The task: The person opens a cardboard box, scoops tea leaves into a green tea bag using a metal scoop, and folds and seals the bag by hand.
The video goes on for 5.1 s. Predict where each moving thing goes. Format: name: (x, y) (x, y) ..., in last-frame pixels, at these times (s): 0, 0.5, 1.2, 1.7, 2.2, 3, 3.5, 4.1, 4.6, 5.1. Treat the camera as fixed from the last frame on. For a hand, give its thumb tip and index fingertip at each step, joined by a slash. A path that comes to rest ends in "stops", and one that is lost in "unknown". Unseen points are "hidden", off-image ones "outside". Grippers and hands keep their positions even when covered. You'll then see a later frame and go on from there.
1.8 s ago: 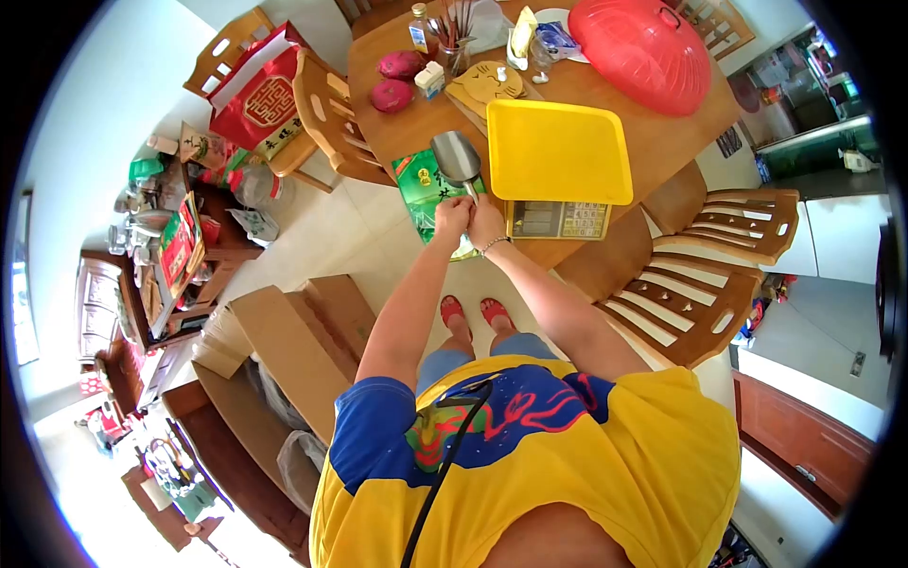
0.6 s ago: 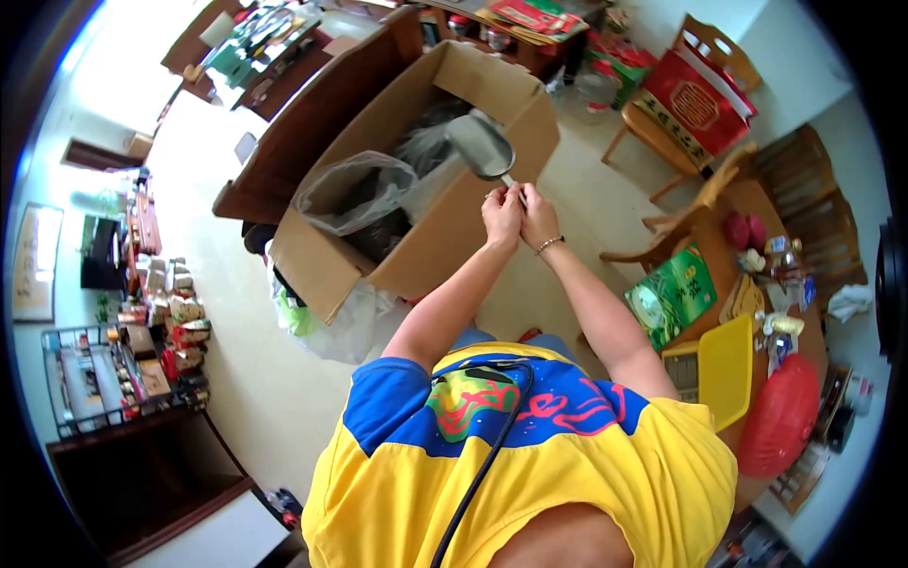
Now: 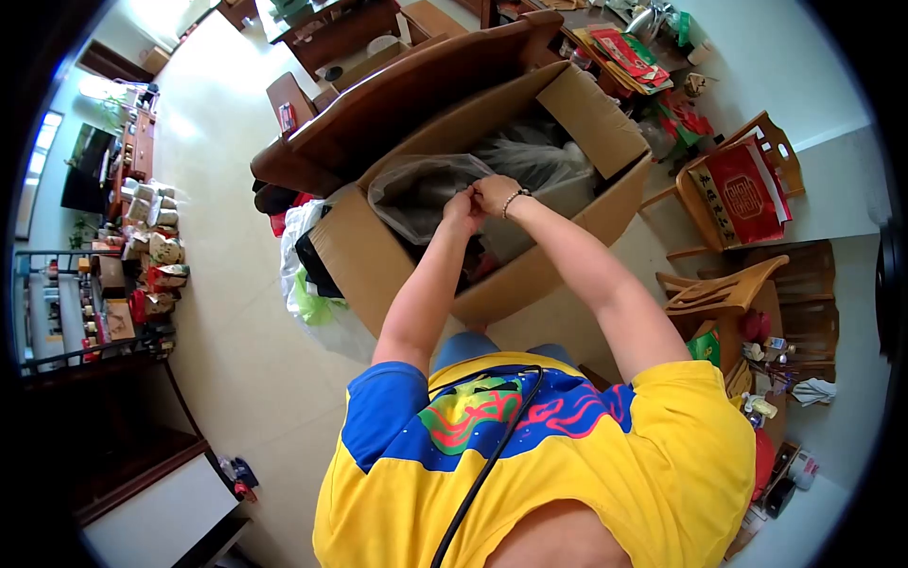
green tea pouch: (705, 349) (705, 349) (705, 349) (696, 370) (711, 325) (550, 148) (469, 166) (484, 189) (445, 212) (434, 203)
left hand: (468, 186)/(477, 185) (484, 187)/(491, 183) (686, 339)/(684, 329) (694, 350)/(689, 334) (710, 306)/(708, 303) (524, 162)/(519, 160) (445, 164)/(456, 174) (459, 183)/(461, 185) (439, 230)/(434, 240) (431, 218)/(427, 231)
right hand: (475, 196)/(477, 194) (484, 192)/(484, 187) (692, 348)/(704, 344) (690, 378)/(704, 377) (731, 337)/(753, 334) (527, 167)/(533, 173) (459, 182)/(471, 167) (465, 197)/(470, 193) (450, 239)/(458, 232) (439, 231)/(447, 226)

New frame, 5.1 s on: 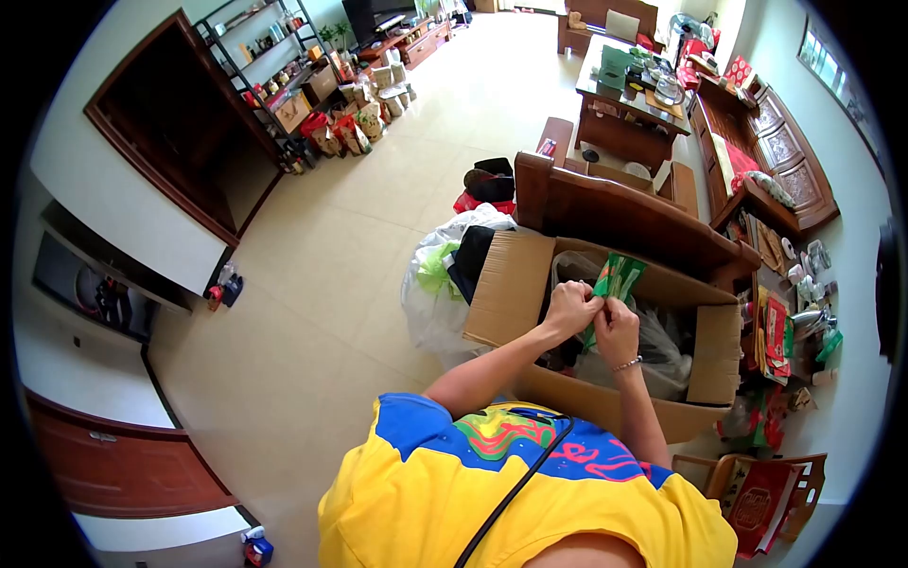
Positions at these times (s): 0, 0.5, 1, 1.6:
green tea pouch: (611, 291) (607, 269) (617, 274) (636, 269)
left hand: (601, 297)/(589, 303) (599, 274)/(592, 286) (604, 272)/(595, 273) (622, 281)/(617, 280)
right hand: (599, 308)/(604, 311) (608, 286)/(611, 295) (623, 285)/(626, 295) (627, 311)/(627, 290)

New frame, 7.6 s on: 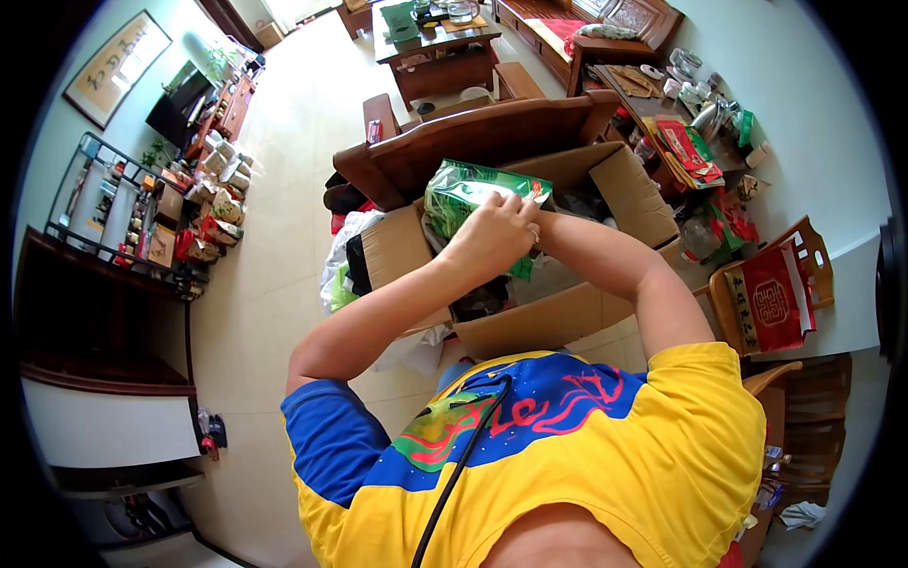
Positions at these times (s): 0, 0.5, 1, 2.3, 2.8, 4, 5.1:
green tea pouch: (475, 203) (493, 206) (480, 220) (432, 216) (427, 223) (460, 213) (465, 201)
clear plastic sack of tea leaves: hidden hidden (496, 252) (483, 235) (486, 223) (493, 225) (493, 225)
left hand: (519, 240)/(521, 233) (495, 228)/(502, 218) (462, 205)/(461, 189) (401, 229)/(402, 221) (392, 242)/(392, 234) (425, 233)/(426, 225) (434, 217)/(438, 207)

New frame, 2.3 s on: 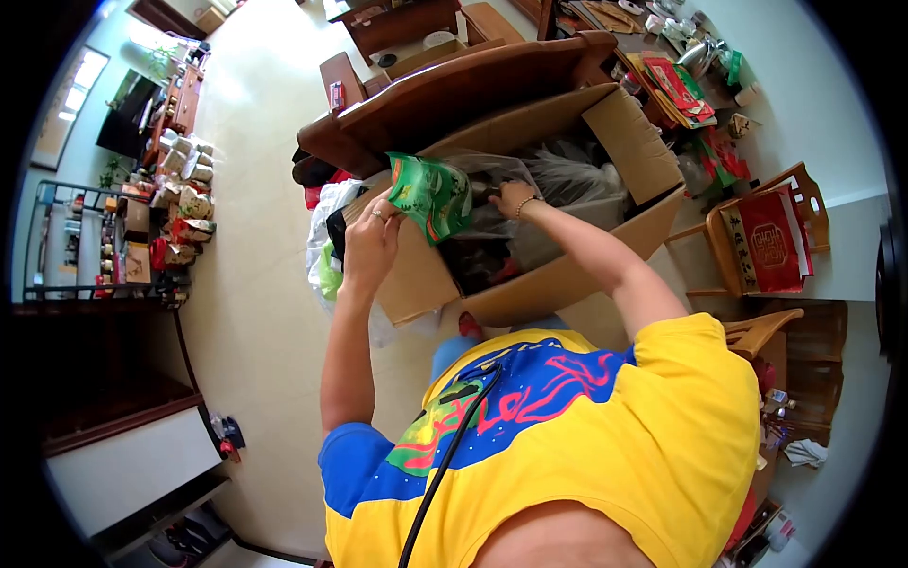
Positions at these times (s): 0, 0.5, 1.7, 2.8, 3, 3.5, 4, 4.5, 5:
green tea pouch: (431, 196) (424, 202) (460, 184) (463, 169) (461, 169) (462, 170) (460, 177) (461, 161) (461, 162)
left hand: (396, 216)/(397, 207) (386, 231)/(385, 222) (424, 214)/(425, 206) (431, 193)/(434, 182) (433, 192)/(436, 181) (435, 185)/(433, 178) (430, 190)/(425, 187) (431, 172)/(435, 158) (429, 174)/(435, 157)
right hand: (489, 198)/(503, 189) (451, 152)/(475, 155) (498, 161)/(496, 161) (477, 182)/(483, 179) (475, 191)/(478, 189) (493, 184)/(497, 182) (508, 193)/(512, 198) (526, 164)/(528, 167) (535, 176)/(541, 181)

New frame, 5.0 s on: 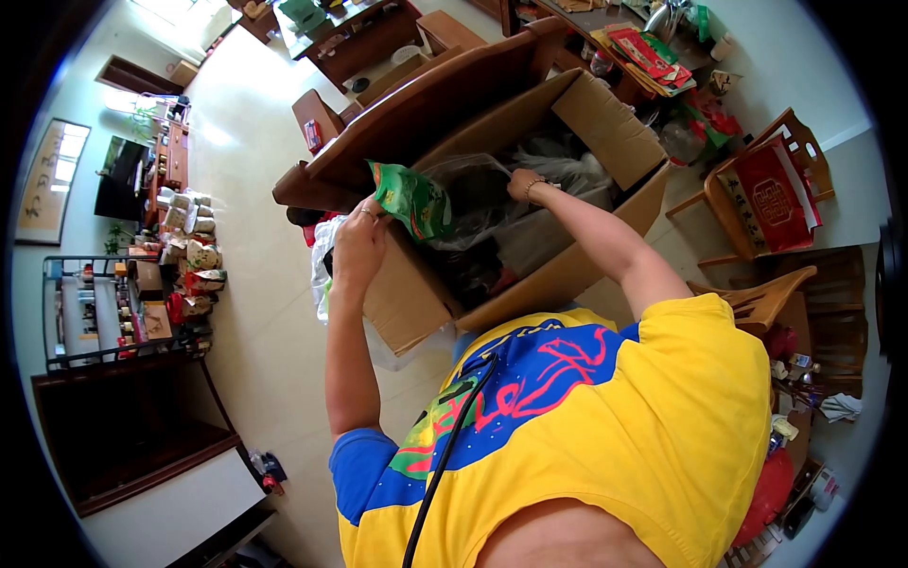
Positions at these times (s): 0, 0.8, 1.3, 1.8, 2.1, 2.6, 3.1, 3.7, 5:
metal scoop: (480, 186) (488, 184) (496, 112) (485, 125) (483, 131) (467, 147) (490, 119) (458, 202) hidden
green tea pouch: (413, 200) (405, 203) (422, 177) (441, 189) (446, 198) (448, 205) (410, 195) (412, 196) (423, 189)
left hand: (384, 219)/(386, 202) (376, 218)/(378, 207) (405, 180)/(401, 170) (427, 183)/(424, 172) (440, 182)/(435, 171) (438, 185)/(434, 177) (390, 204)/(384, 194) (384, 213)/(379, 208) (396, 210)/(393, 206)
right hand: (509, 186)/(517, 188) (524, 183)/(533, 188) (547, 99)/(570, 115) (519, 99)/(543, 105) (505, 106)/(522, 101) (485, 131)/(473, 116) (517, 90)/(541, 85) (473, 192)/(475, 189) (466, 194)/(466, 183)

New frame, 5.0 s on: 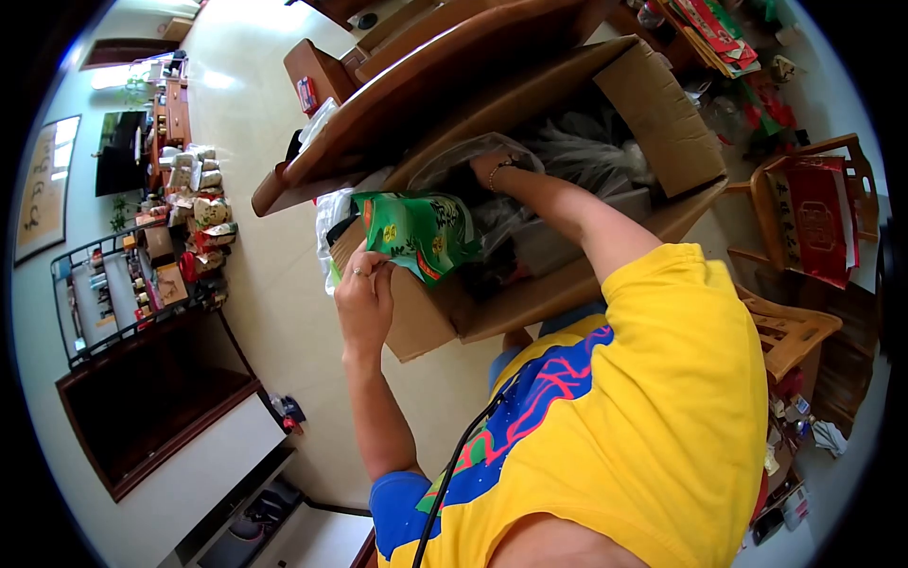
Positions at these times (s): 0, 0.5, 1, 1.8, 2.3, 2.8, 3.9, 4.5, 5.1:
metal scoop: hidden hidden hidden (476, 212) (492, 211) (489, 177) (520, 174) (482, 167) (484, 173)
green tea pouch: (418, 234) (425, 237) (423, 246) (412, 290) (405, 298) (398, 279) (402, 280) (433, 277) (443, 281)
left hand: (385, 264)/(381, 262) (386, 267)/(383, 264) (389, 273)/(382, 271) (379, 308)/(371, 308) (372, 314)/(364, 307) (367, 295)/(358, 287) (381, 285)/(372, 275) (410, 258)/(402, 247) (424, 248)/(418, 237)
right hand: (482, 182)/(483, 166) (480, 179)/(478, 170) (474, 186)/(478, 179) (506, 212)/(513, 211) (529, 211)/(535, 207) (526, 168)/(534, 168) (578, 162)/(596, 180) (528, 131)/(566, 134) (521, 142)/(548, 128)

